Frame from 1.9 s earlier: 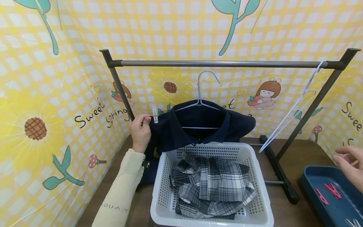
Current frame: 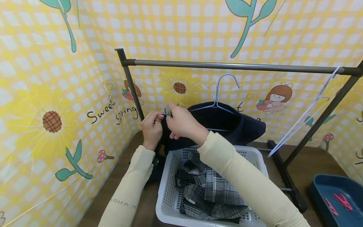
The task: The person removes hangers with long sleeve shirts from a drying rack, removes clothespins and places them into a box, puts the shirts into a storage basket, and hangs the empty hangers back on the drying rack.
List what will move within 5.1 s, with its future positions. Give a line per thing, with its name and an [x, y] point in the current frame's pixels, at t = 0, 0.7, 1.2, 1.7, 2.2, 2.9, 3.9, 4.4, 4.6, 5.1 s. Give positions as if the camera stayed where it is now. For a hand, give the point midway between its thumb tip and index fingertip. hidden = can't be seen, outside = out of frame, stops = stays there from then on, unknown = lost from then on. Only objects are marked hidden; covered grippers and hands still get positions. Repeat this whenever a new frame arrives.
navy long sleeve shirt: [213, 128] [215, 129] [214, 127] [200, 129] [201, 129] [206, 130] [204, 129] [205, 129] [205, 128] [201, 127]
light blue wire hanger: [216, 110] [219, 111] [219, 109] [215, 107] [215, 108] [215, 110] [209, 109] [209, 109] [209, 108] [205, 106]
white clothespin: [169, 113] [173, 109] [176, 106] [193, 113] [215, 123] [259, 149] hidden hidden outside outside
right hand: [162, 109] [163, 112] [170, 101] [184, 112] [206, 123] [251, 144] unknown

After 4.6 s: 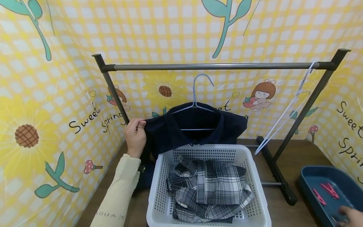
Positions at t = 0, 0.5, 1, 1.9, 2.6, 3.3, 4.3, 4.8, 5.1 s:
navy long sleeve shirt: [192, 130] [188, 129] [174, 128] [185, 129] [184, 129] [178, 129] stops
light blue wire hanger: [195, 110] [190, 107] [177, 104] [182, 104] [174, 109] [166, 111] [173, 115] stops
left hand: [140, 121] [136, 120] [122, 120] [136, 121] [144, 118] [156, 110] [162, 114] [162, 114] [159, 113]

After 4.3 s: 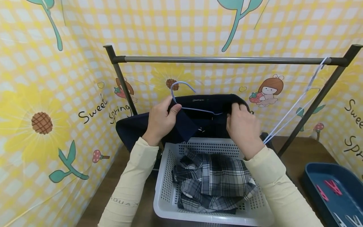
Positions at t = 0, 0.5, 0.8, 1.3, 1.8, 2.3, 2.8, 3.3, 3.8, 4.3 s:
navy long sleeve shirt: [184, 121] [184, 123] [184, 122] [183, 122] [183, 122] [186, 121] [187, 130] [185, 133] [182, 133] [178, 130]
light blue wire hanger: [181, 108] [181, 108] [179, 109] [175, 108] [173, 107] [176, 110] [182, 113] [187, 111] [188, 106] [217, 89]
left hand: [171, 107] [171, 107] [167, 106] [162, 105] [160, 105] [165, 107] [174, 106] [165, 113] [157, 115] [135, 114]
right hand: [224, 112] [222, 119] [221, 121] [218, 123] [219, 118] [220, 123] [233, 118] [242, 116] [245, 113] [278, 108]

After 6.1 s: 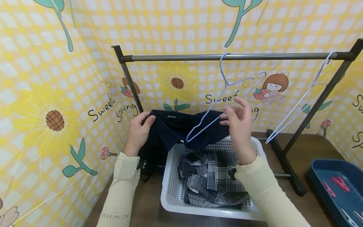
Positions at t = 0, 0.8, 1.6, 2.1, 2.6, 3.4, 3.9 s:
navy long sleeve shirt: [181, 131] [185, 131] [192, 130] [193, 130] [192, 130] [188, 133] [189, 128]
light blue wire hanger: [227, 91] [231, 93] [300, 100] [326, 104] [319, 98] stops
left hand: [150, 118] [150, 118] [153, 118] [155, 117] [156, 115] [154, 120] [162, 122]
right hand: [221, 104] [198, 140] [253, 142] [301, 140] [317, 144] [198, 128] [204, 122]

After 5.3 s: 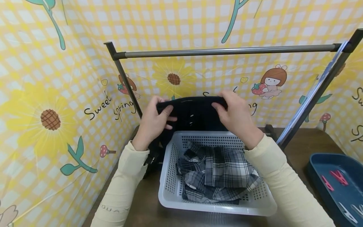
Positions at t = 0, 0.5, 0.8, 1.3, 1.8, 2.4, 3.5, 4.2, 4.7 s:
navy long sleeve shirt: [190, 117] [197, 97] [205, 112] [209, 153] [209, 158] [209, 158] hidden [209, 159] [221, 159]
left hand: [164, 107] [178, 102] [176, 128] [182, 185] [182, 190] [142, 179] unknown
right hand: [207, 101] [226, 92] [233, 124] [234, 185] [229, 197] [248, 183] [250, 186] stops

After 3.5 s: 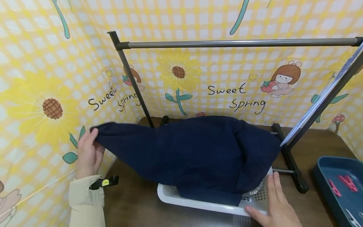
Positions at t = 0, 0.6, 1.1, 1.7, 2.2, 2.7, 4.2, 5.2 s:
navy long sleeve shirt: hidden [209, 157] [223, 157] [223, 158] [222, 159] [222, 159] [222, 159] [216, 155]
right hand: [252, 187] [253, 188] [253, 188] [253, 188] [253, 188] [253, 188] [259, 133] [198, 175]

